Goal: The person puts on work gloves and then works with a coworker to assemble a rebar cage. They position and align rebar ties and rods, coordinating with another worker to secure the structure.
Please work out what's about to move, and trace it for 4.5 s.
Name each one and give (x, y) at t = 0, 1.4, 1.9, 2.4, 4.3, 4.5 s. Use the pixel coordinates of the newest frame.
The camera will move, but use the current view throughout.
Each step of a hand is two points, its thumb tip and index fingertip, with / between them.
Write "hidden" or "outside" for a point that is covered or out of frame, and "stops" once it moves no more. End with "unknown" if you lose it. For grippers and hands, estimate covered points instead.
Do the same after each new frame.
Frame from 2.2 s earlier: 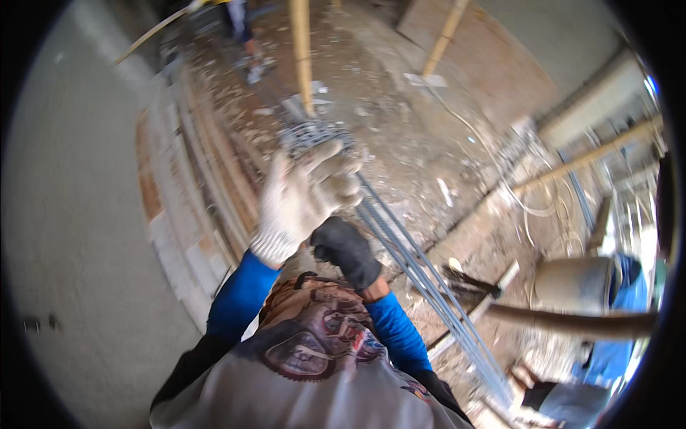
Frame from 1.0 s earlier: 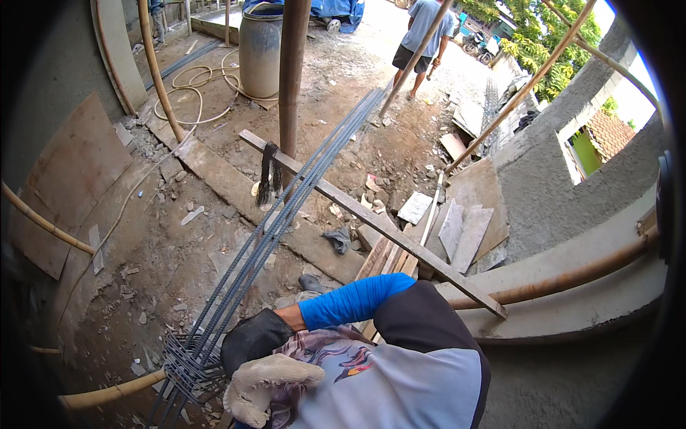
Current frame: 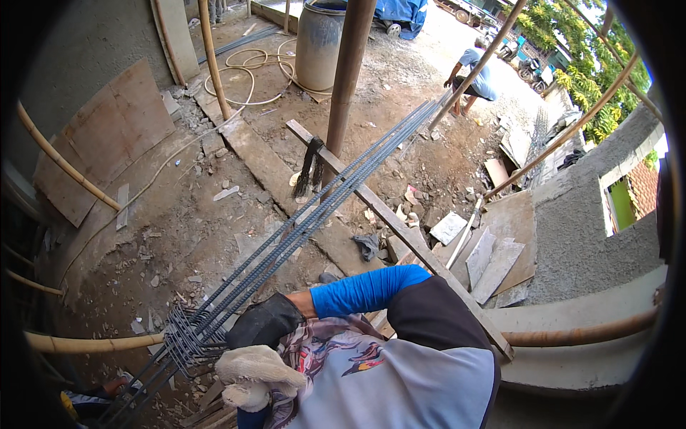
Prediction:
left hand: (241, 402)/(283, 373) (89, 335)/(72, 290) (90, 317)/(83, 272) (86, 311)/(81, 267) (342, 405)/(381, 364) (323, 402)/(379, 364)
right hand: (261, 360)/(245, 360) (216, 377)/(190, 349) (204, 341)/(179, 317) (203, 342)/(179, 311) (285, 353)/(267, 360) (280, 357)/(265, 357)

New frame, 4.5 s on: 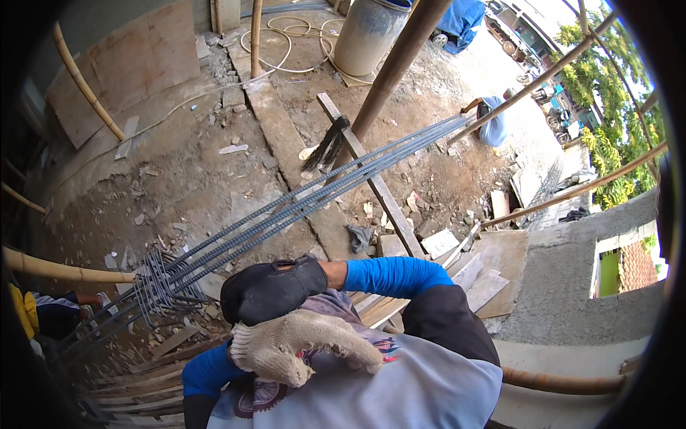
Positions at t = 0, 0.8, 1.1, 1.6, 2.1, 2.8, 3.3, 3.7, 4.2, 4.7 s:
left hand: (308, 392)/(371, 361) (360, 395)/(403, 332) (351, 386)/(402, 333) (353, 362)/(400, 323) (373, 369)/(402, 314) (192, 197)/(166, 196) (159, 216)/(133, 217) (156, 334)/(135, 263) (192, 401)/(161, 331) unknown
right hand: (260, 330)/(242, 326) (274, 334)/(252, 333) (278, 335)/(253, 335) (288, 320)/(259, 323) (281, 324)/(252, 335) (226, 313)/(203, 293) (210, 322)/(192, 316) (238, 313)/(218, 311) (188, 362)/(173, 358) (164, 381)/(154, 382)

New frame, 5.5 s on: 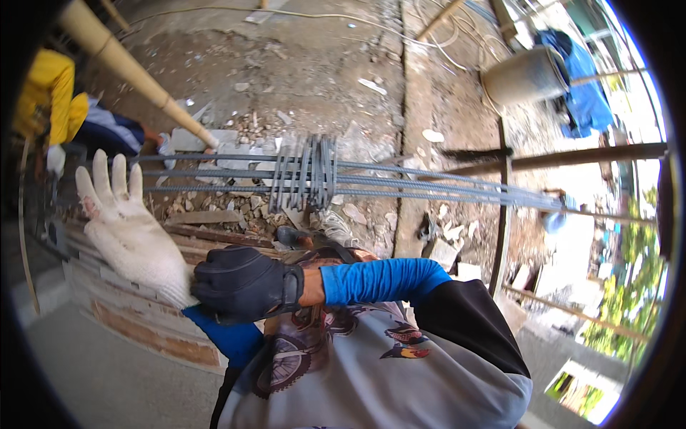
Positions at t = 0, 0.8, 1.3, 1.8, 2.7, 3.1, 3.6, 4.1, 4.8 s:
left hand: (84, 221)/(88, 168) (450, 194)/(446, 188) (472, 185)/(467, 183) (467, 186)/(464, 187) (487, 216)/(483, 202) (488, 234)/(505, 216) (487, 218)/(492, 214) (488, 219)/(495, 214) (485, 229)/(493, 220)
right hand: (219, 311)/(211, 293) (443, 202)/(447, 188) (457, 189)/(454, 175) (429, 194)/(433, 175) (477, 201)/(469, 181) (526, 182)/(516, 157) (525, 172)/(511, 144) (546, 173)/(541, 159) (541, 172)/(545, 161)

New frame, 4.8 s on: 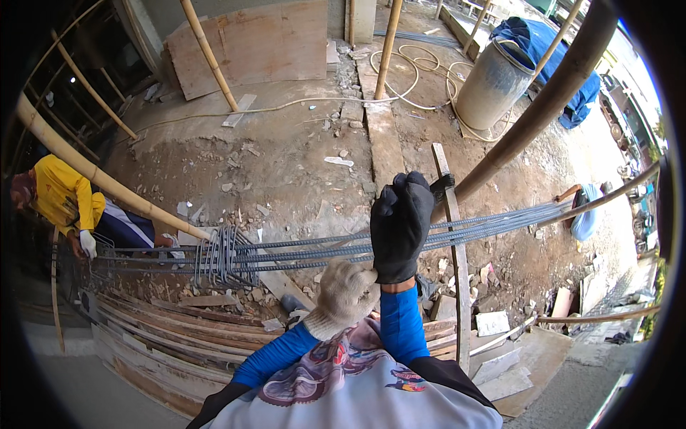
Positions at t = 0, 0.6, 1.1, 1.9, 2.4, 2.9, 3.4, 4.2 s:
left hand: (375, 288)/(375, 276) (375, 263)/(368, 250) (337, 267)/(328, 265) (171, 264)/(185, 235) (173, 276)/(197, 252) (239, 288)/(236, 277) (332, 284)/(331, 272) (354, 249)/(342, 261)
right hand: (404, 195)/(409, 177) (382, 170)/(381, 158) (317, 168)/(297, 152) (144, 218)/(131, 225) (125, 217)/(112, 222) (200, 211)/(186, 202) (388, 210)/(379, 208) (477, 278)/(474, 280)

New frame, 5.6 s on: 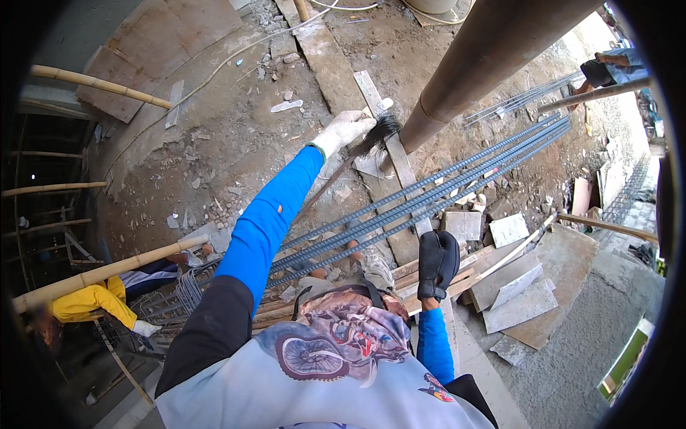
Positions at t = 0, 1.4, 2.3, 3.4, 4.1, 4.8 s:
left hand: (374, 124)/(372, 125) (380, 122)/(381, 121) (384, 111)/(380, 112) (370, 53)/(363, 76) outside/(331, 33) outside/(115, 410)
right hand: (429, 237)/(440, 237) (429, 240)/(439, 239) (430, 241)/(439, 240) (432, 236)/(442, 235) (366, 142)/(372, 121) (181, 362)/(160, 264)

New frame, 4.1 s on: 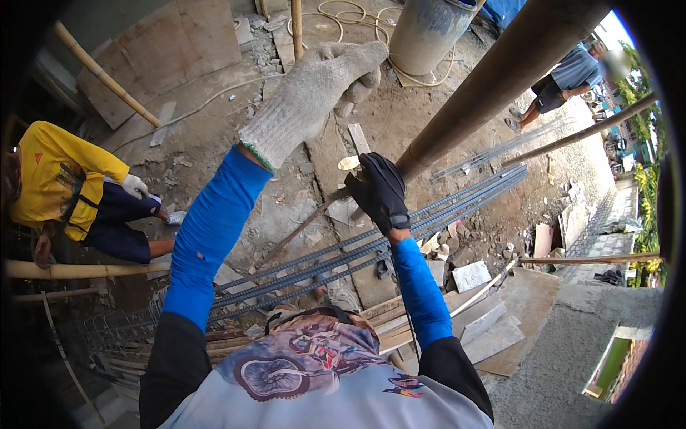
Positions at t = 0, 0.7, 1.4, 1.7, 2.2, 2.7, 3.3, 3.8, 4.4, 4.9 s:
thin tie wire strands: hidden (160, 419) hidden outside outside (164, 422) (170, 415) (191, 397) (165, 404) (196, 406)
right hand: (356, 179)/(364, 162) (264, 275)/(250, 200) unknown

